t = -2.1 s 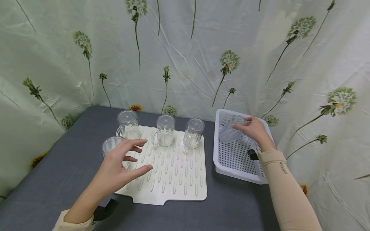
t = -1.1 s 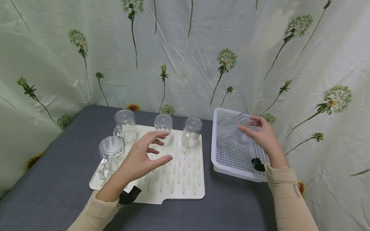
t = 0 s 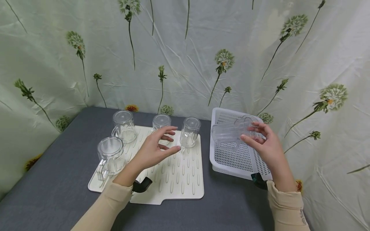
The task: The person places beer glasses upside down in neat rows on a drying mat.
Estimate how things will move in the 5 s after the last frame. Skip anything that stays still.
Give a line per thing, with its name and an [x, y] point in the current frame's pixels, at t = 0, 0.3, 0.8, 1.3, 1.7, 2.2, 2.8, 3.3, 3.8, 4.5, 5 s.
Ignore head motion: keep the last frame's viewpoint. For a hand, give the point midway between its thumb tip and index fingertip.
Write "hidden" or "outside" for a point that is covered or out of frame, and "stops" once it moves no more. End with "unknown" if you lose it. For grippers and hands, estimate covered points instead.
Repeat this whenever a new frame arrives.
clear beer glass with handle: [232, 131] [228, 134] [217, 138] [209, 142] [206, 143] [200, 145] [197, 146] [192, 145] [190, 145] [183, 145] [178, 144]
left hand: [177, 138] [180, 137] [184, 137] [187, 138] [186, 140] [184, 141] [181, 142] [175, 141] [172, 140] [166, 139] [161, 139]
right hand: [246, 129] [242, 132] [233, 137] [226, 141] [224, 144] [218, 147] [214, 148] [210, 147] [210, 146] [215, 141] [222, 137]

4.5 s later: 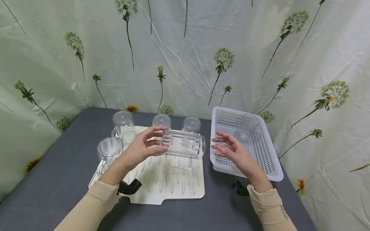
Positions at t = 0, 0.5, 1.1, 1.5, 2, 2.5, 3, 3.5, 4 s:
clear beer glass with handle: [183, 144] [178, 144] [171, 144] [169, 145] [168, 146] [166, 147] [163, 148] [160, 148] [157, 150]
left hand: [165, 139] [161, 139] [157, 140] [156, 140] [155, 140] [154, 141] [152, 142] stops
right hand: [215, 140] [222, 136] [233, 131] [238, 129] [240, 128] [242, 127] [243, 126] [246, 125] [249, 125]

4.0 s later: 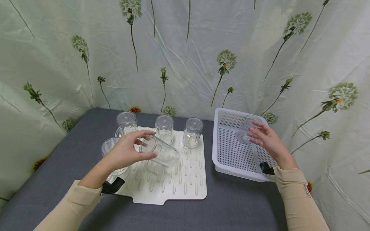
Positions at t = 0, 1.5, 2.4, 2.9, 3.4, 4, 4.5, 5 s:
clear beer glass with handle: [159, 151] [153, 152] [150, 156] stops
left hand: [154, 145] [152, 145] [151, 149] [149, 147] [151, 147] [152, 148] [149, 149] [148, 154]
right hand: [251, 126] [258, 122] [260, 121] [263, 122] [262, 122] [259, 121] [258, 120] [256, 119]

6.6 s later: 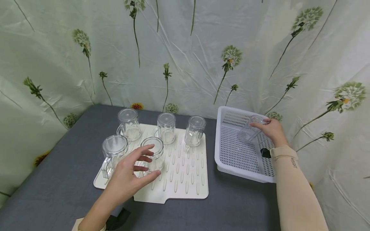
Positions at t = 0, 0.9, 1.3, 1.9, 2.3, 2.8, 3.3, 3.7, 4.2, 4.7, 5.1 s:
clear beer glass with handle: [251, 128] [254, 126] [255, 126] [254, 132] [252, 135] [246, 138] [231, 143] [225, 146] [219, 150] [212, 153] [208, 155]
left hand: [156, 160] [165, 162] [172, 164] [177, 165] [179, 163] [184, 159] [187, 155] [186, 153] [187, 152] [188, 153] [188, 155]
right hand: [258, 122] [264, 119] [267, 120] [271, 129] [271, 133] [264, 137] [250, 141] [244, 145] [239, 149] [233, 152] [227, 154]

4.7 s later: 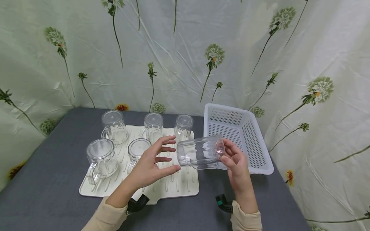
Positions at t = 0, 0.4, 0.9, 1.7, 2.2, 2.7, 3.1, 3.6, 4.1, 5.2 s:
clear beer glass with handle: [201, 151] [197, 153] [194, 152] [193, 153] [192, 152] [190, 153] [189, 153] [186, 152] [184, 152] [183, 153]
right hand: [220, 148] [214, 150] [211, 150] [210, 150] [209, 150] [209, 150] [211, 149] [217, 146] [220, 144] [227, 141]

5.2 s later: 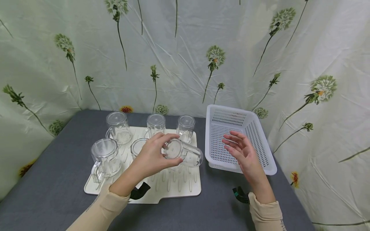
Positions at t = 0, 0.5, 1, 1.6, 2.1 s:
clear beer glass with handle: [183, 152] [183, 153] [182, 157] stops

